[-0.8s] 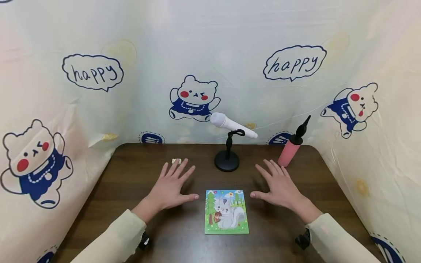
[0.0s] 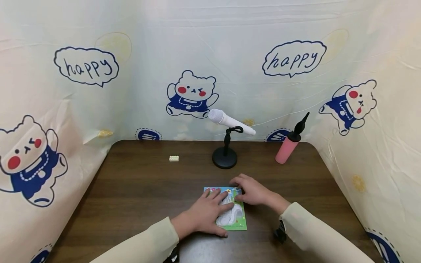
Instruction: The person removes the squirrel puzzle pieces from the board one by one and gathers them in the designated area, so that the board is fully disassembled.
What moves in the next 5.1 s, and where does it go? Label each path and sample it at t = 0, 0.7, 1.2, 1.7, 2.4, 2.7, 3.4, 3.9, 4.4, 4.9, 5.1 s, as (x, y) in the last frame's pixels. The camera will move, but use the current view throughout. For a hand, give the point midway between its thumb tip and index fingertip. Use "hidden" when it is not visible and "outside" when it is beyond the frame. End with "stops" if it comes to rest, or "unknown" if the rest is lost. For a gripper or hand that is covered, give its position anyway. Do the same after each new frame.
green and blue corner puzzle piece with sun: (235, 194) (235, 194) (235, 194) (235, 194) (233, 194) (235, 193) (236, 195) (245, 191) (285, 187) (293, 187) (294, 188)
right hand: (226, 191) (222, 194) (223, 194) (222, 193) (224, 195) (225, 194) (230, 192) (243, 187) (281, 184) (290, 184) (290, 185)

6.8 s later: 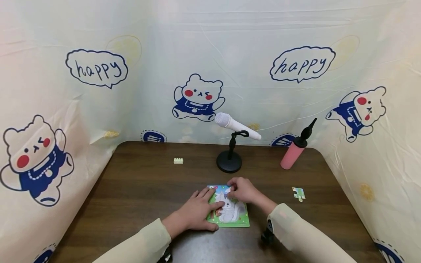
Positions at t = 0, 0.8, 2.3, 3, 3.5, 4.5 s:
blue sky puzzle piece with squirrel ears: (225, 191) (225, 191) (276, 188) (279, 191) stops
right hand: (221, 192) (221, 192) (273, 186) (276, 189) (276, 190) (213, 191)

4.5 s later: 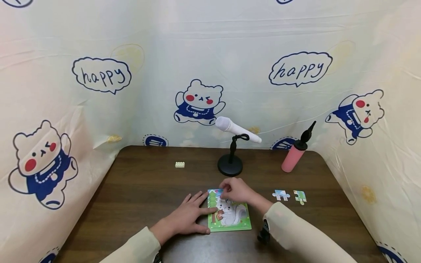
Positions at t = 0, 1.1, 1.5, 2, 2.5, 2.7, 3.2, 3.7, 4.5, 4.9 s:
corner puzzle piece with green tree: (214, 197) (214, 196) (214, 197) (245, 188) (260, 192) stops
right hand: (214, 193) (211, 194) (213, 193) (242, 184) (257, 189) (257, 189) (257, 191) (250, 189) (229, 205) (228, 206)

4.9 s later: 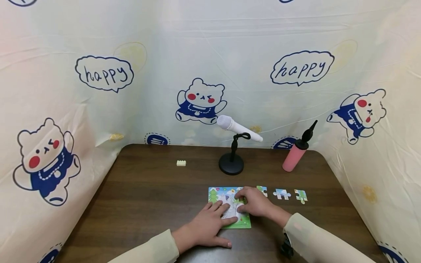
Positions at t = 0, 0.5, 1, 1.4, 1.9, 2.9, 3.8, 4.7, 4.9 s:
puzzle piece with white squirrel tail: (239, 206) (240, 206) (241, 207) (241, 207) (273, 205) (306, 213) stops
left hand: (230, 232) (229, 232) (230, 233) (230, 233) (230, 233) (230, 233) (228, 232) (214, 211) (215, 211)
right hand: (229, 205) (230, 206) (231, 202) (233, 199) (266, 200) (298, 210) (292, 204) (224, 203) (221, 205)

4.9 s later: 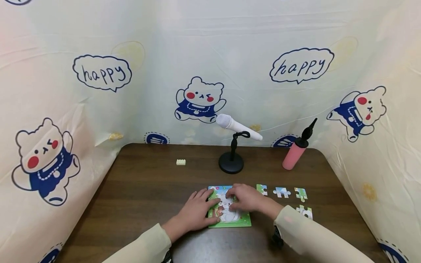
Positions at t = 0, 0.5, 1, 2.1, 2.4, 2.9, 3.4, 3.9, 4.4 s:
white puzzle piece with squirrel face: (226, 206) (226, 206) (226, 205) (234, 202) (253, 201) (281, 209) (285, 211) stops
right hand: (221, 204) (220, 203) (221, 203) (229, 193) (247, 194) (274, 203) (278, 205) (278, 207) (265, 196)

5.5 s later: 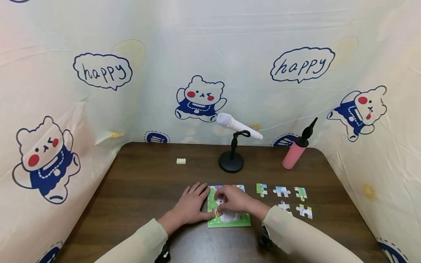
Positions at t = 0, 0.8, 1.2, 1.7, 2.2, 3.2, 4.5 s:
green puzzle piece with acorn: (213, 205) (215, 204) (215, 204) (241, 197) (262, 206) (263, 207) hidden
right hand: (211, 205) (210, 205) (213, 202) (237, 195) (258, 202) (259, 203) (230, 214)

